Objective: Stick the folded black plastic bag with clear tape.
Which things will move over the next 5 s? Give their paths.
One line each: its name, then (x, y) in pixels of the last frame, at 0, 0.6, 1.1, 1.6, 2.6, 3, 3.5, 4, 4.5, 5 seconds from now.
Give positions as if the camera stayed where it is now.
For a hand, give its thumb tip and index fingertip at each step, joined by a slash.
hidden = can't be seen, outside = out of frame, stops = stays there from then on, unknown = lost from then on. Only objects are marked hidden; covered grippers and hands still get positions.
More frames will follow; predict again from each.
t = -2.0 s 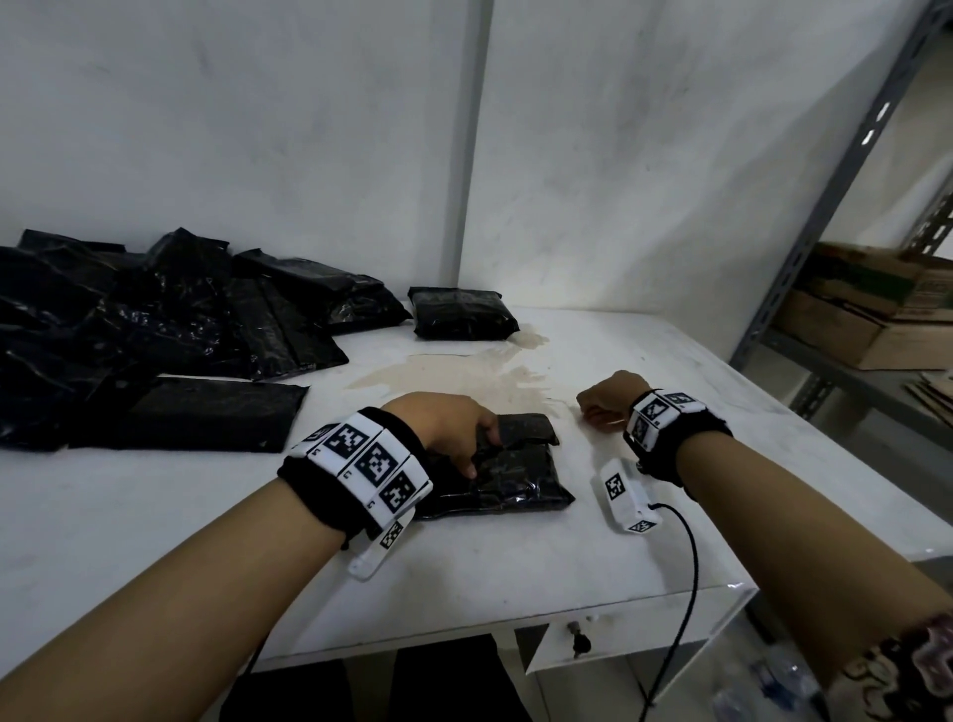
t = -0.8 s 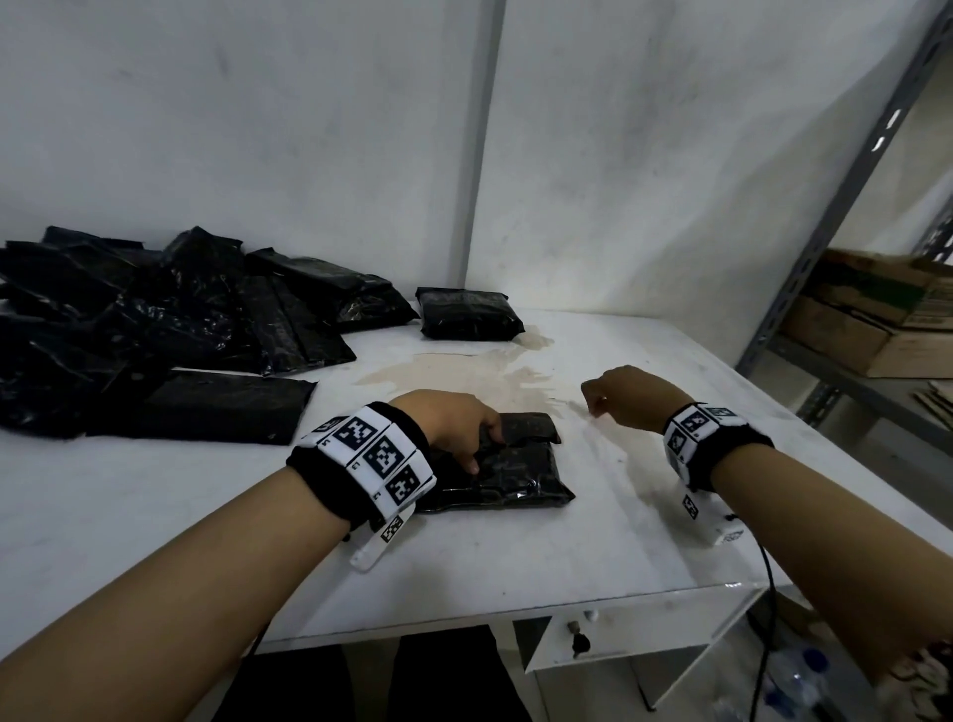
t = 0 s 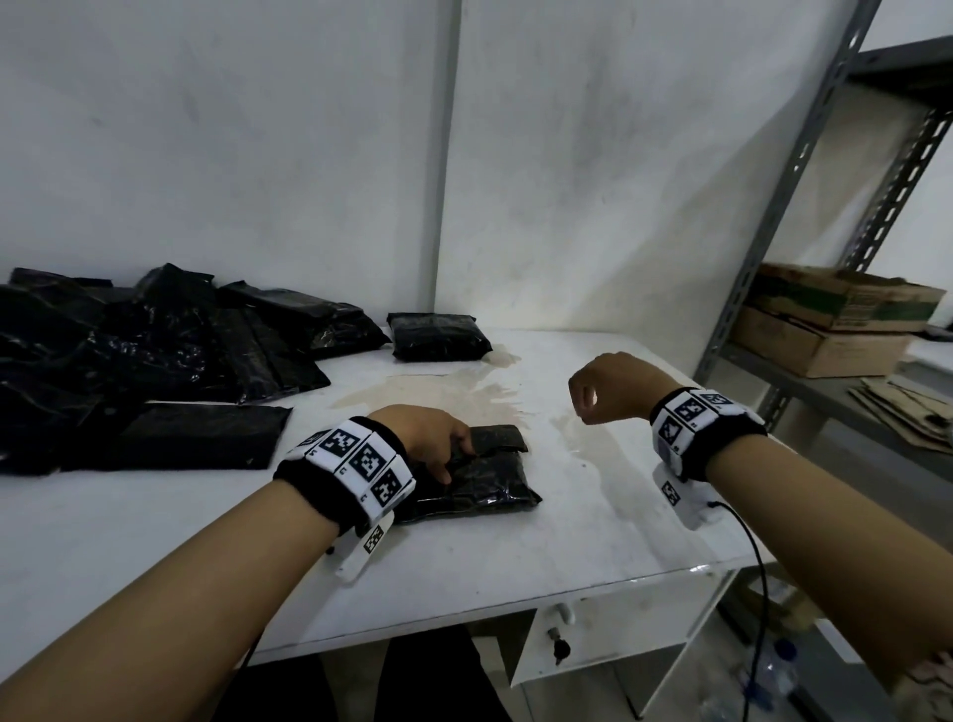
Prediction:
folded black plastic bag: (474, 478) (473, 480) (472, 483) (472, 484) (476, 485) (475, 480) (462, 480) (455, 474) (440, 475) (440, 475)
strip of clear tape: (594, 424) (602, 437) (618, 421) (623, 424) (653, 425) (667, 270) (547, 302) (494, 301) (470, 318) (450, 302)
left hand: (444, 481)/(470, 451) (446, 479)/(471, 452) (444, 481)/(470, 452) (445, 481)/(470, 451) (445, 478)/(468, 451) (445, 476)/(470, 449) (464, 450)/(463, 452) (452, 428)/(450, 427) (436, 420)/(439, 413) (410, 367)/(416, 376)
right hand: (590, 408)/(587, 413) (604, 413)/(598, 415) (625, 377)/(614, 380) (631, 353)/(619, 358) (663, 332)/(651, 340) (684, 168)/(673, 167) (558, 227)/(552, 227) (510, 222)/(505, 224) (494, 227)/(491, 228) (507, 219)/(502, 222)

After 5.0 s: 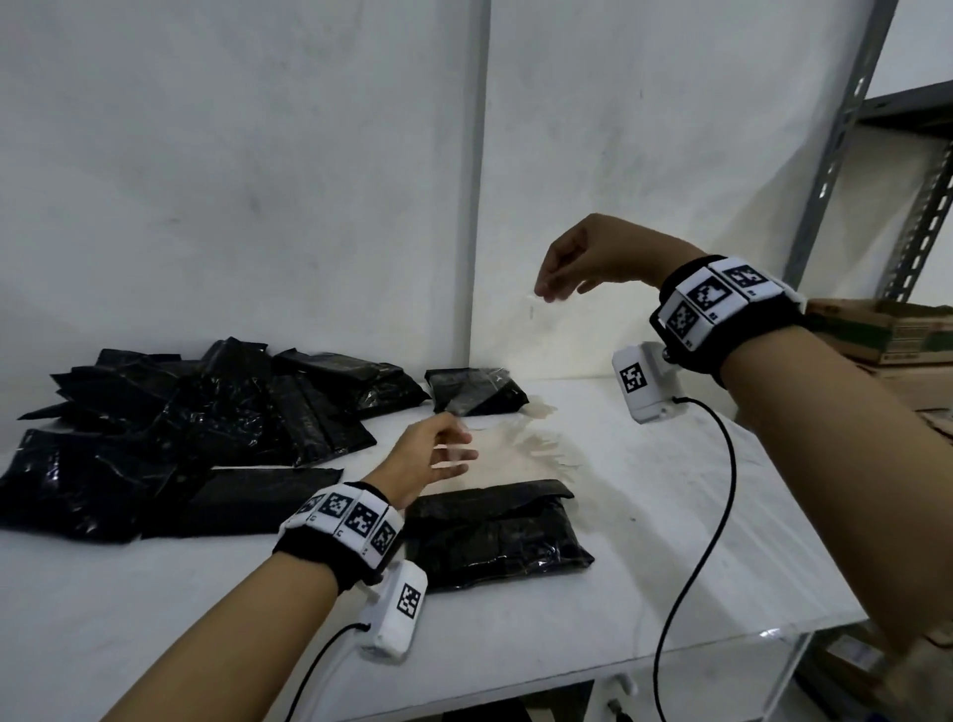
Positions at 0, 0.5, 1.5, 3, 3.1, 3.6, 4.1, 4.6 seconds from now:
strip of clear tape: (493, 365) (491, 423) (486, 496) (484, 510) (484, 510) (484, 511) (477, 513) (474, 501)
left hand: (457, 427)/(464, 436) (407, 445)/(412, 447) (397, 507)/(399, 507) (397, 536)/(391, 526) (397, 537)/(391, 527) (401, 540)/(386, 528) (398, 540)/(385, 529) (392, 526)/(397, 518)
right hand: (543, 288)/(539, 290) (571, 391)/(575, 395) (574, 480)/(576, 485) (567, 512)/(575, 515) (567, 512)/(575, 516) (572, 507)/(572, 513) (518, 498)/(525, 481) (523, 502)/(520, 480)

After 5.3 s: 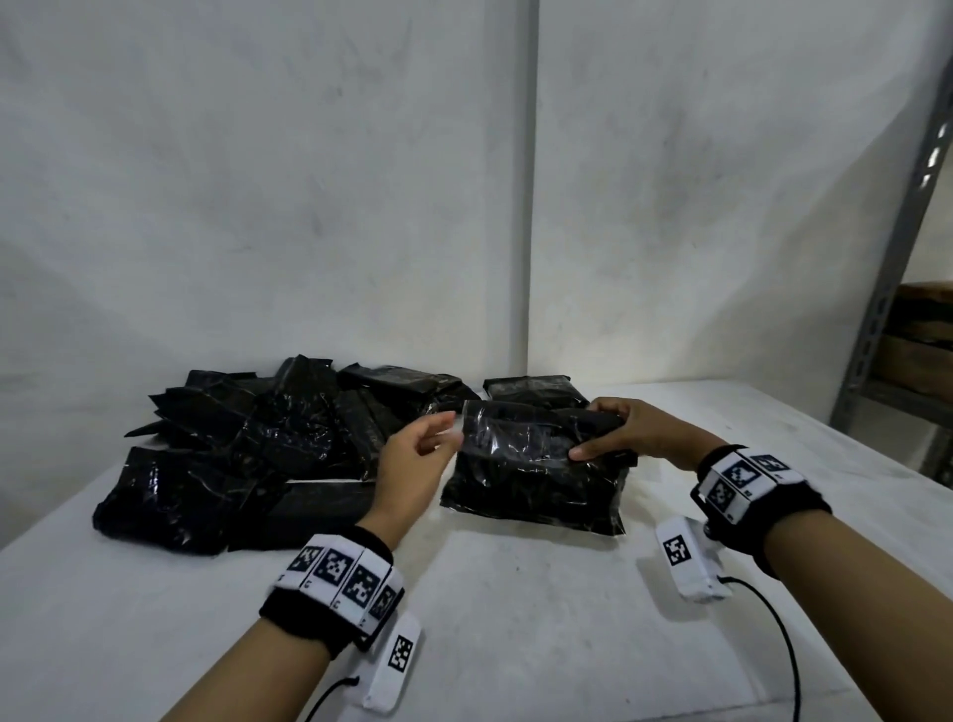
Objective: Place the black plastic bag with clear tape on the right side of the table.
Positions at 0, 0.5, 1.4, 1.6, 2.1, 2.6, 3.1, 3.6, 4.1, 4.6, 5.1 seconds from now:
folded black plastic bag: (538, 467) (534, 468) (519, 466) (513, 461) (479, 424) (487, 421) (496, 424) (507, 427) (514, 440) (528, 406) (529, 382)
strip of clear tape: (521, 441) (522, 443) (514, 440) (498, 436) (481, 400) (486, 398) (492, 401) (500, 403) (506, 411) (513, 383) (526, 361)
left hand: (458, 435)/(457, 413) (477, 439)/(464, 425) (488, 432)/(479, 431) (489, 460)/(479, 445) (466, 433)/(460, 422) (470, 430)/(467, 421) (477, 428)/(470, 423) (462, 403)/(483, 422) (466, 407)/(489, 431) (506, 414)/(508, 415) (512, 385)/(513, 392)
right hand: (577, 457)/(582, 432) (572, 456)/(574, 430) (564, 458)/(561, 428) (554, 439)/(550, 411) (583, 374)/(573, 377) (570, 382)/(573, 383) (586, 377)/(558, 393) (554, 397)/(545, 405) (543, 427)/(541, 419) (560, 387)/(551, 400) (566, 392)/(561, 396)

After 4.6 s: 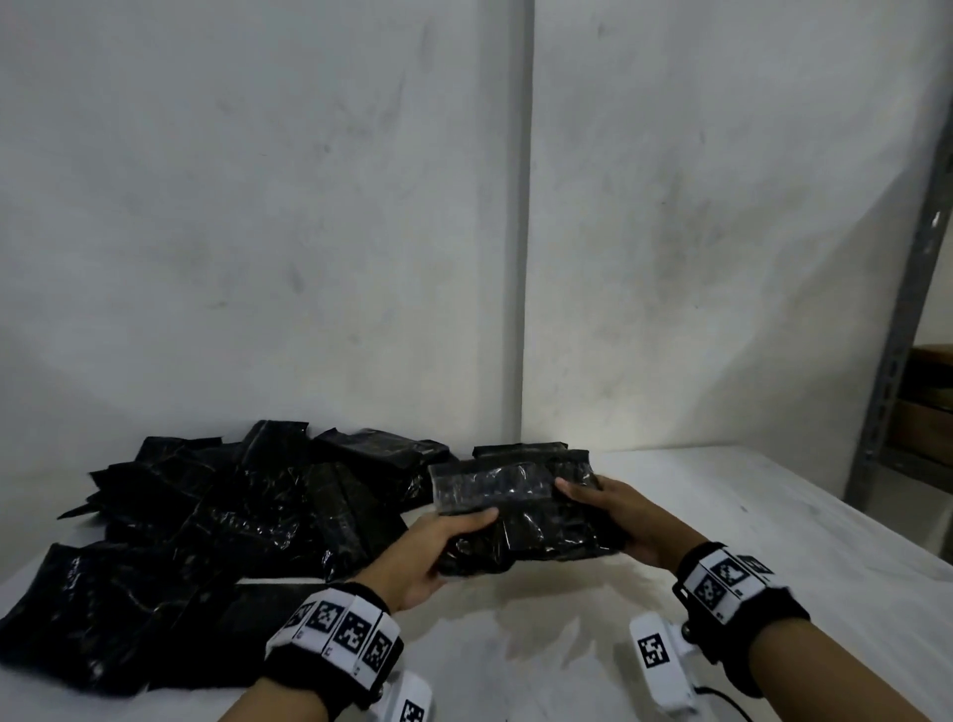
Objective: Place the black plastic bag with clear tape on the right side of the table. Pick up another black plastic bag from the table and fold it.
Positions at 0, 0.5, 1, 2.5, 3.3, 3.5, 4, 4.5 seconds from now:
folded black plastic bag: (521, 509) (522, 468) (524, 447) (520, 465) stops
strip of clear tape: (503, 484) (520, 452) (523, 434) (528, 456) stops
flat black plastic bag: (232, 630) (232, 630) (232, 630) (301, 640) (408, 538) (425, 542) (445, 553) (478, 539)
left hand: (495, 514)/(498, 510) (503, 470)/(504, 475) (499, 519)/(468, 458) (292, 596)/(287, 590) (341, 534)/(337, 521) (348, 530)/(351, 526) (378, 539)/(367, 548) (415, 489)/(384, 475)
right hand: (557, 479)/(547, 488) (564, 478)/(558, 478) (541, 439)/(556, 456) (320, 655)/(366, 595) (443, 526)/(439, 525) (463, 538)/(468, 530) (454, 578)/(464, 517) (469, 495)/(471, 481)

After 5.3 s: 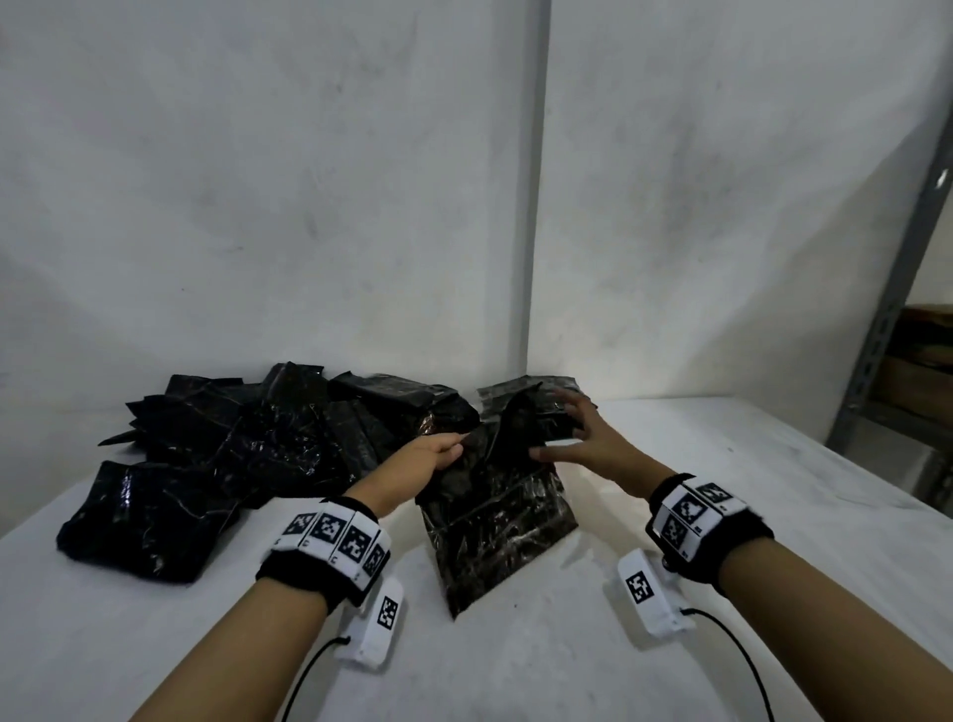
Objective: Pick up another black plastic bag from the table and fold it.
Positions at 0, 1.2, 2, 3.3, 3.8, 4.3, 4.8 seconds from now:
flat black plastic bag: (499, 499) (516, 521) (512, 516) (519, 518) (517, 517) (520, 521) (525, 519)
left hand: (464, 451)/(482, 442) (459, 445)/(461, 446) (452, 438)/(451, 439) (450, 442)/(453, 446) (446, 446)/(452, 448) (456, 458)/(463, 464) (453, 472)/(461, 477)
right hand: (532, 453)/(548, 395) (561, 436)/(565, 445) (568, 435)/(570, 440) (580, 444)/(583, 446) (576, 441)/(585, 445) (577, 457)/(579, 461) (581, 466)/(582, 467)

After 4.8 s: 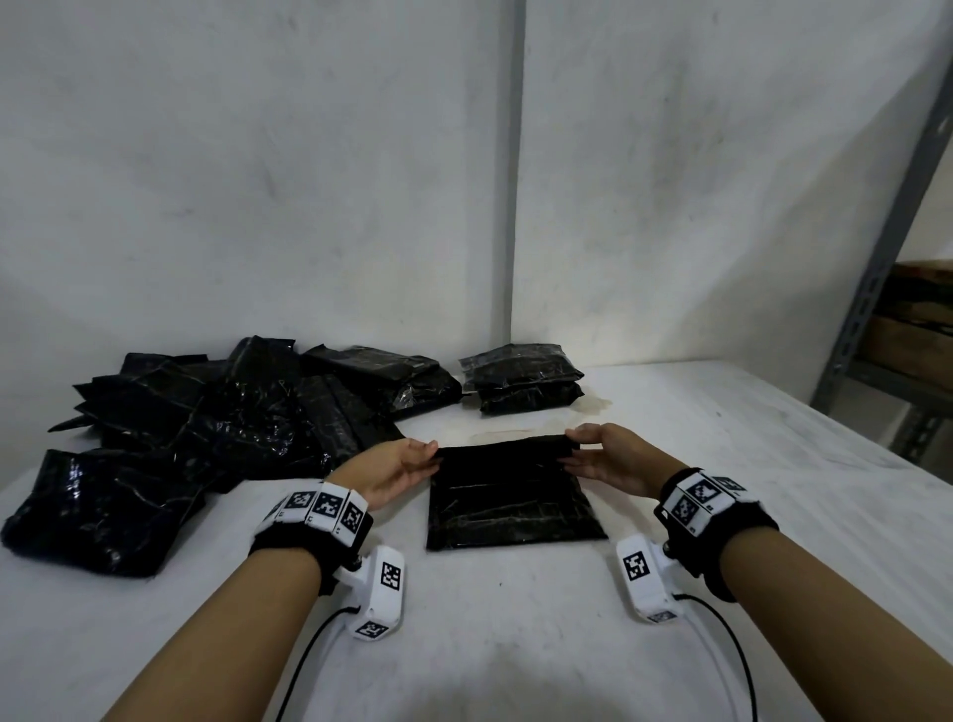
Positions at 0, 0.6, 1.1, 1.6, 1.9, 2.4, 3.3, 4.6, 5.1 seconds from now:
flat black plastic bag: (509, 493) (509, 497) (509, 504) (508, 508) (508, 508) (508, 506) (524, 509) (501, 509) (501, 510)
left hand: (434, 448)/(441, 452) (440, 460)/(433, 463) (444, 478)/(439, 480) (441, 519)/(420, 492) (446, 530)/(423, 508) (446, 530)/(422, 507) (497, 518)/(517, 509) (431, 462)/(416, 475) (440, 458)/(433, 456)
right hand: (568, 437)/(569, 438) (576, 442)/(574, 446) (579, 475)/(570, 478) (582, 502)/(573, 496) (581, 505)/(571, 496) (580, 507)/(571, 501) (562, 463)/(583, 479) (528, 519)/(518, 488) (528, 519)/(521, 487)

